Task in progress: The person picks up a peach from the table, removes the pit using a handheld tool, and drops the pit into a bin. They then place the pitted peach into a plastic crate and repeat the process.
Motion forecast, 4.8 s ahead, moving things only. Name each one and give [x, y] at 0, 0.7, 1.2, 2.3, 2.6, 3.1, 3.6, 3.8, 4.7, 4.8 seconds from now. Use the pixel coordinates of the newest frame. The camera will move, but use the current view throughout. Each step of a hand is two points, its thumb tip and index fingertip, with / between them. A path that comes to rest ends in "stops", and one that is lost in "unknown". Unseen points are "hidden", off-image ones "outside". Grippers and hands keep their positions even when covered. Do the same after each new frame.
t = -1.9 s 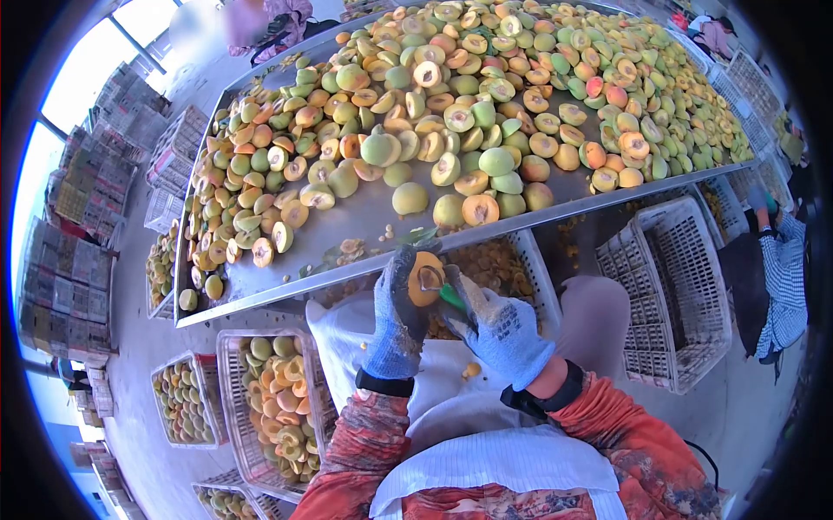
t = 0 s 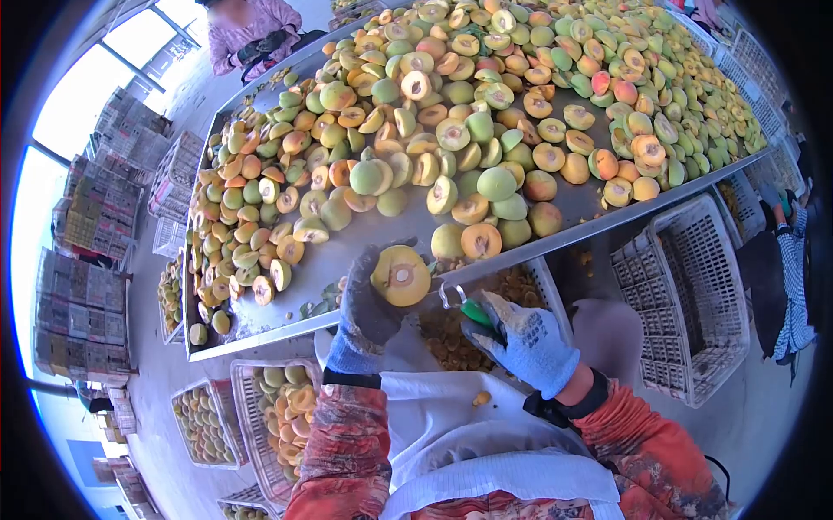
green-handled pitting tool: [474, 311] [449, 374] [458, 371] [454, 361] [481, 374] [504, 355] [490, 336] [498, 331] [445, 362] [446, 359]
yellow-green peach half: [401, 276] [422, 338] [429, 338] [441, 331] [455, 341] [432, 312] [453, 334] [441, 326] [431, 333] [396, 340]
left hand: [379, 257]/[406, 242] [408, 322]/[411, 300] [423, 312]/[423, 296] [423, 301]/[427, 290] [450, 309]/[459, 298] [403, 283]/[428, 275] [444, 315]/[456, 302] [414, 311]/[438, 303] [389, 312]/[419, 295] [353, 321]/[377, 304]
right hand: [473, 339]/[483, 298] [437, 405]/[445, 363] [451, 408]/[458, 375] [450, 387]/[456, 358] [479, 413]/[466, 388] [501, 395]/[484, 374] [485, 358]/[490, 330] [486, 364]/[494, 334] [446, 384]/[453, 346] [448, 380]/[456, 346]

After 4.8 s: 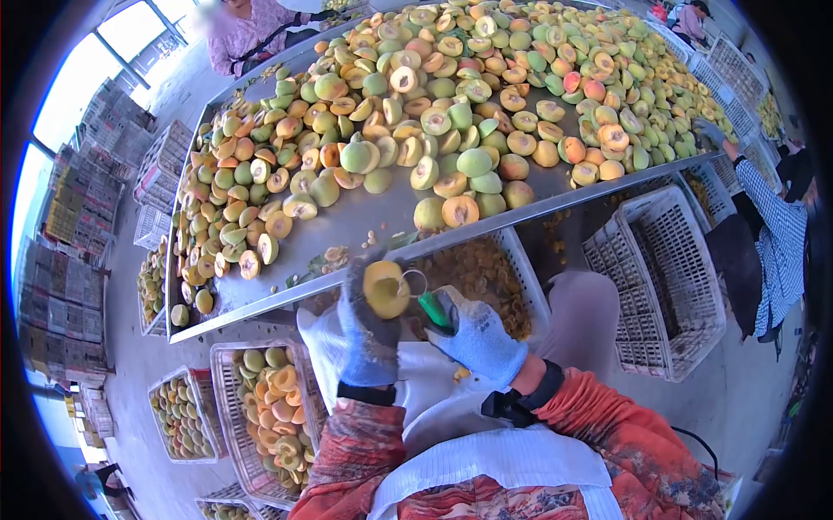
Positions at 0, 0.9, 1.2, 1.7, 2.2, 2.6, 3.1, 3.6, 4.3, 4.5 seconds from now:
green-handled pitting tool: [432, 308] [508, 276] [436, 280] [435, 307] [441, 309] [449, 325] [445, 311] [476, 308] [513, 293] [514, 291]
yellow-green peach half: [429, 214] [408, 202] [398, 257] [415, 285] [424, 287] [423, 292] [426, 282] [283, 338] hidden hidden
orange peach half: [461, 212] [461, 212] [461, 212] [461, 212] [461, 212] [461, 212] [461, 212] [461, 212] [465, 206] [381, 200]
left hand: [345, 270]/[367, 256] [407, 209]/[408, 186] [385, 237]/[403, 231] [395, 263]/[409, 251] [402, 263]/[407, 253] [407, 267]/[409, 254] [415, 254]/[416, 248] [260, 317]/[268, 312] [469, 212]/[457, 195] [367, 188]/[383, 184]
right hand: [435, 328]/[441, 295] [503, 296]/[509, 266] [438, 300]/[448, 274] [432, 329]/[443, 300] [439, 331]/[448, 308] [449, 359]/[435, 341] [437, 343]/[431, 316] [471, 326]/[477, 308] [509, 316]/[512, 299] [511, 309]/[504, 296]

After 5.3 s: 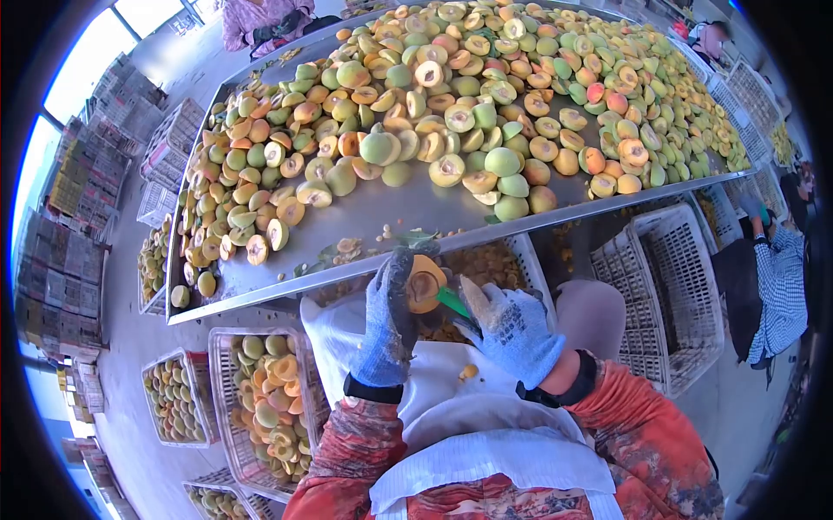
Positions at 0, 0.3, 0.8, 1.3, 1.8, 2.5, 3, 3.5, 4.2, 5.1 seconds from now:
green-handled pitting tool: [452, 302] [450, 322] [467, 306] [464, 333] [461, 336] [470, 325] [465, 331] [515, 298] [507, 297] [461, 309]
orange peach half: [423, 285] [427, 296] [441, 290] [448, 302] [453, 293] [456, 294] [454, 298] [404, 267] hidden hidden
yellow-green peach half: [446, 170] [446, 170] [446, 170] [446, 170] [446, 170] [446, 170] [446, 170] [446, 170] [451, 167] [425, 285]
left hand: [397, 255]/[425, 252] [409, 277]/[413, 264] [433, 275]/[431, 260] [432, 277]/[440, 266] [426, 275]/[428, 257] [452, 261]/[456, 260] [458, 277]/[463, 272] [389, 250]/[397, 240] [450, 172]/[429, 168] [408, 273]/[419, 259]
right hand: [464, 325]/[463, 278] [458, 346]/[460, 301] [475, 329]/[478, 284] [458, 360]/[472, 323] [455, 356]/[461, 325] [465, 355]/[473, 330] [462, 362]/[459, 342] [496, 335]/[490, 307] [507, 317]/[516, 295] [458, 330]/[469, 296]

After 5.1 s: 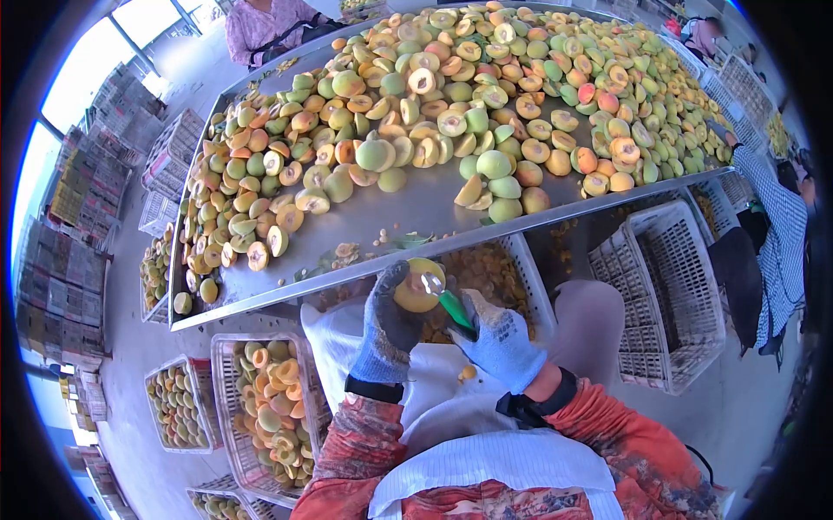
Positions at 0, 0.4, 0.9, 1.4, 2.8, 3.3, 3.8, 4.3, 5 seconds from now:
green-handled pitting tool: [454, 308] [460, 317] [454, 341] [452, 330] [472, 287] [441, 306] [420, 320] [478, 296] [416, 309]
yellow-green peach half: [419, 285] [424, 301] [438, 317] [436, 304] [443, 286] [412, 291] [353, 299] hidden hidden
yellow peach half: [311, 201] [311, 201] [311, 201] [311, 201] [311, 201] [311, 201] [311, 201] [311, 201] [342, 272]
left hand: [402, 274]/[413, 260] [405, 283]/[421, 272] [427, 297]/[427, 282] [421, 279]/[420, 264] [428, 282]/[434, 263] [398, 268]/[413, 253] [326, 284]/[343, 270] [302, 205]/[296, 170] [320, 272]/[339, 249]
right hand: [453, 328]/[462, 295] [467, 337]/[471, 300] [458, 362]/[462, 332] [456, 354]/[469, 319] [469, 303]/[464, 289] [442, 322]/[452, 294] [417, 345]/[419, 316] [475, 312]/[484, 288] [419, 330]/[424, 292]

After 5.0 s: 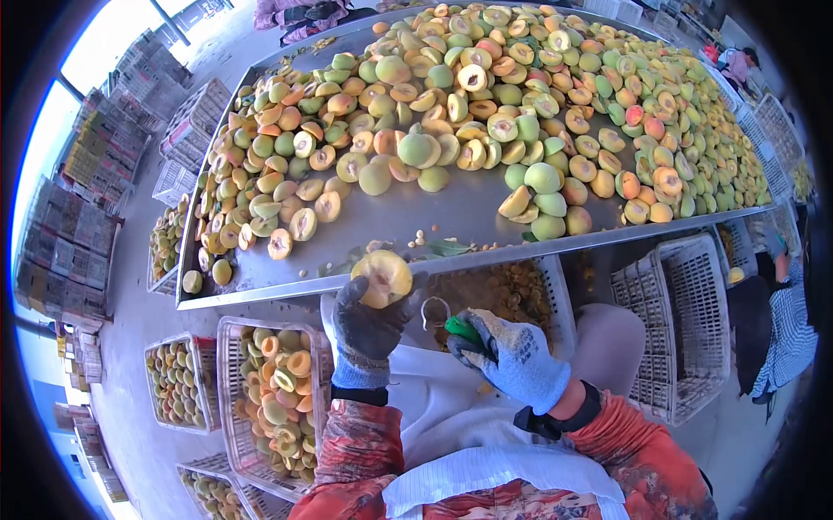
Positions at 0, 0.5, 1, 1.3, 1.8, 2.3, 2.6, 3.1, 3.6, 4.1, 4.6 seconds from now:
green-handled pitting tool: [461, 329] [459, 342] [463, 371] [459, 355] [457, 342] [484, 323] [500, 348] [536, 338] [524, 303] [520, 309] [528, 314]
yellow peach half: [381, 278] [434, 330] [428, 360] [441, 345] [445, 306] [481, 276] [486, 302] [501, 284] [471, 272] [475, 311] [469, 306]
left hand: [359, 278]/[379, 253] [409, 306]/[428, 299] [431, 352]/[434, 319] [430, 322]/[434, 311] [429, 282]/[432, 264] [480, 248]/[481, 226] [510, 284]/[517, 265] [501, 263]/[504, 251] [452, 261]/[460, 239] [487, 317]/[481, 283] [468, 290]/[482, 278]
right hand: [462, 352]/[471, 312] [459, 367]/[478, 340] [460, 395]/[478, 371] [453, 378]/[458, 363] [449, 374]/[461, 337] [466, 372]/[473, 329] [485, 392]/[477, 363] [532, 375]/[511, 348] [515, 319]/[511, 314] [518, 332]/[530, 305] [516, 339]/[528, 313]

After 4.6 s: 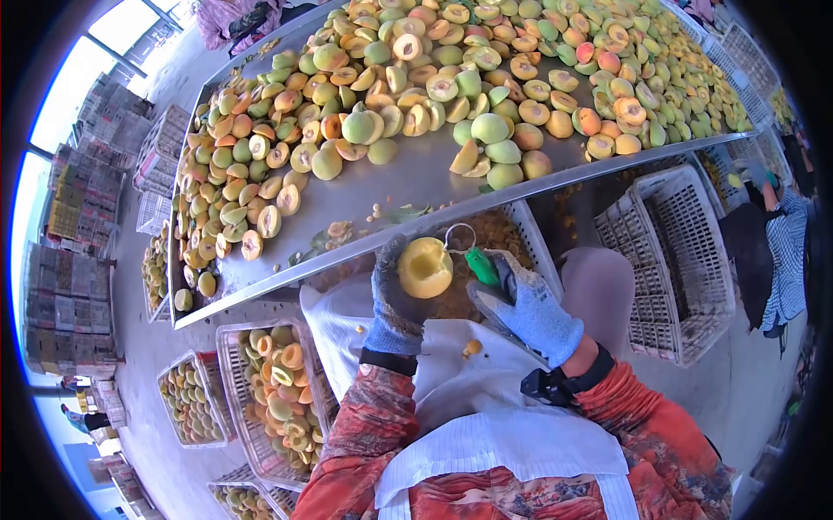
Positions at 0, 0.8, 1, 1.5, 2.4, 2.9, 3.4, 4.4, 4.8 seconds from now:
green-handled pitting tool: [480, 265] [440, 305] [430, 320] [492, 274] [419, 261] [432, 287] [465, 308] [485, 286] [514, 278]
yellow peach half: [424, 268] [430, 266] [421, 275] [261, 328] hidden hidden hidden hidden hidden
yellow-green peach half: [325, 164] [325, 164] [325, 164] [325, 164] [377, 238] [415, 261] [438, 246] hidden hidden
left hand: [418, 251]/[434, 238] [400, 244]/[417, 225] [387, 252]/[412, 234] [265, 317]/[253, 305] [358, 214]/[381, 199] [388, 231]/[404, 214] [415, 224]/[424, 207] [309, 254]/[304, 247] [480, 152]/[467, 141]
right hand: [471, 293]/[480, 264] [441, 330]/[451, 301] [432, 341]/[437, 308] [495, 292]/[500, 268] [423, 282]/[434, 255] [433, 308]/[431, 311] [464, 275]/[446, 322] [483, 303]/[498, 290] [515, 295]/[521, 279]

